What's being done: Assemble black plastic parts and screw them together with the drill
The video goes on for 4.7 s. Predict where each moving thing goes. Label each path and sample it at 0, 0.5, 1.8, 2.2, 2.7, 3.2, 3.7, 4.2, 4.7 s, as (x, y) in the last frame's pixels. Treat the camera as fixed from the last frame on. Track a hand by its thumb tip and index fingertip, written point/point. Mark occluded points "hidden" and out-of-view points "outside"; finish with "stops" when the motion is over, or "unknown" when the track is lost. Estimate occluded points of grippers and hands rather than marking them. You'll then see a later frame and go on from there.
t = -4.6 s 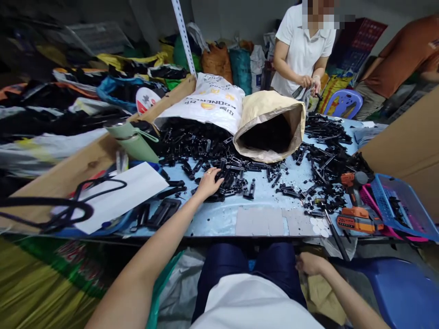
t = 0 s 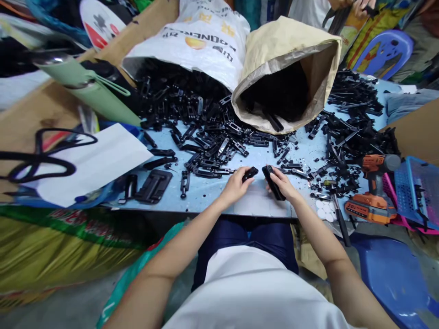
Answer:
black plastic channel bar: (273, 183) (264, 182) (250, 199) (250, 199) (242, 198) stops
black ball-end link: (250, 174) (250, 184) hidden hidden hidden hidden hidden hidden hidden
black forked plastic arm: hidden hidden (305, 172) (260, 210) (265, 203) stops
left hand: (252, 177)/(252, 169) (253, 187)/(257, 178) (260, 190)/(255, 172) (259, 177)/(258, 179) (251, 200)/(258, 195) (258, 200)/(260, 192) (263, 214)/(259, 194) (262, 214)/(259, 193) (262, 207)/(257, 196)
right hand: (268, 174)/(263, 166) (260, 188)/(253, 174) (307, 170)/(306, 168) (263, 196)/(260, 186) (271, 197)/(264, 193) (269, 208)/(273, 202) (267, 209)/(271, 205) (266, 210)/(271, 206) (266, 204)/(268, 202)

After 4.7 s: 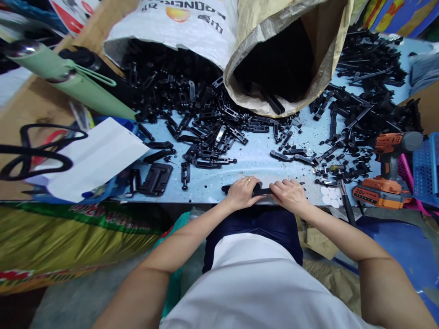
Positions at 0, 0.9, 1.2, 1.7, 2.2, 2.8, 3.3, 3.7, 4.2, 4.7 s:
black plastic channel bar: (243, 188) (259, 186) (259, 186) (257, 184) (259, 185) (268, 187) (276, 249) (282, 183) (256, 148) (256, 148)
black forked plastic arm: (269, 191) (285, 193) (285, 193) (285, 193) (275, 193) (278, 190) hidden hidden hidden hidden
black plastic channel bar: (275, 103) (275, 103) (275, 103) (275, 103) (275, 103) (275, 103) (275, 103) (275, 103) (282, 99) (267, 170)
left hand: (265, 195)/(259, 184) (290, 149)/(290, 150) (256, 158)/(251, 161) (239, 177)/(235, 179) (247, 182)/(242, 183) (270, 200)/(271, 182) (251, 240)/(265, 240) (283, 197)/(278, 173) (231, 132)/(227, 129) (244, 165)/(245, 164)
right hand: (268, 192)/(271, 190) (314, 160)/(312, 159) (317, 140)/(313, 144) (279, 181)/(276, 184) (276, 187)/(271, 186) (278, 195)/(276, 183) (299, 261)/(279, 236) (269, 137)/(270, 129) (280, 99)/(284, 86) (262, 174)/(259, 162)

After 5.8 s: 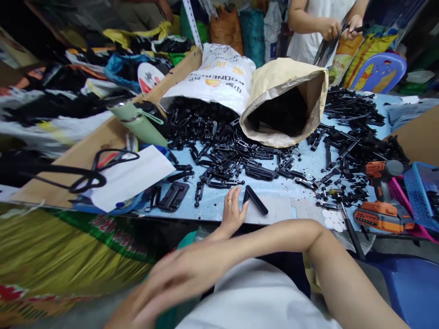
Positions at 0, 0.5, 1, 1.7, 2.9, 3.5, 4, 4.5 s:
black plastic channel bar: (257, 200) (257, 200) (257, 200) (257, 201) (253, 201) (272, 199) (272, 199) (264, 196)
black ball-end link: (245, 198) (259, 204) (259, 204) (259, 204) (259, 204) (259, 204) (259, 204) (255, 203)
black forked plastic arm: hidden hidden hidden hidden (271, 209) (282, 212) (287, 212) (287, 212)

